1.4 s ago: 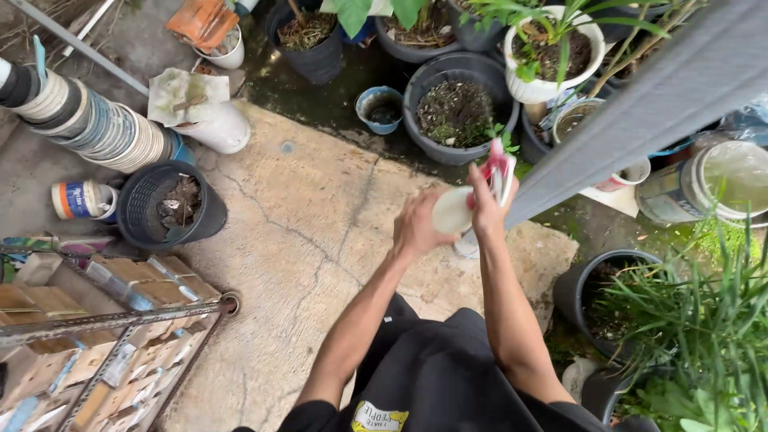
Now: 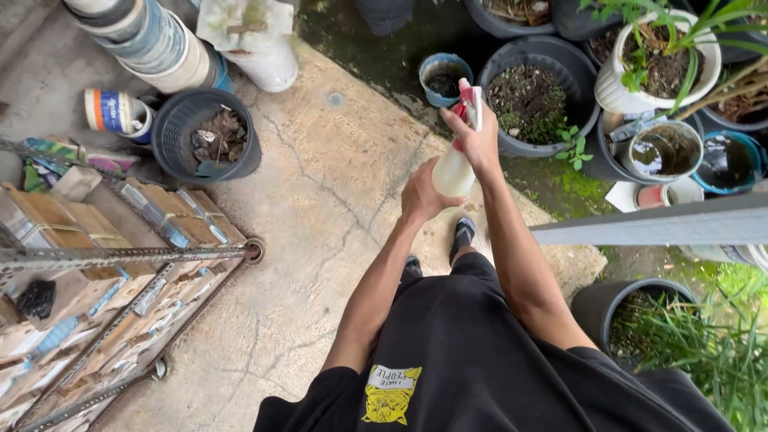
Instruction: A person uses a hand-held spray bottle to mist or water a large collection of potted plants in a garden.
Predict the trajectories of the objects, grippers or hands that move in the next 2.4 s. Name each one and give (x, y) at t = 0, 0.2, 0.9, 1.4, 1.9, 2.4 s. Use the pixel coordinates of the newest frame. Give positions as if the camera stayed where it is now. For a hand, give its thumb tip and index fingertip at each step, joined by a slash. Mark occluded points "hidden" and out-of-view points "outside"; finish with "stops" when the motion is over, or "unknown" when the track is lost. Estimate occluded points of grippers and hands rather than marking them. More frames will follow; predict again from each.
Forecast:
white spray bottle with pink trigger head: (456, 166) (463, 145) outside outside outside outside
left hand: (463, 200)/(442, 160) (469, 180)/(451, 135) (531, 40)/outside outside outside outside
right hand: (445, 111)/(453, 108) (465, 89)/(470, 87) outside outside outside outside

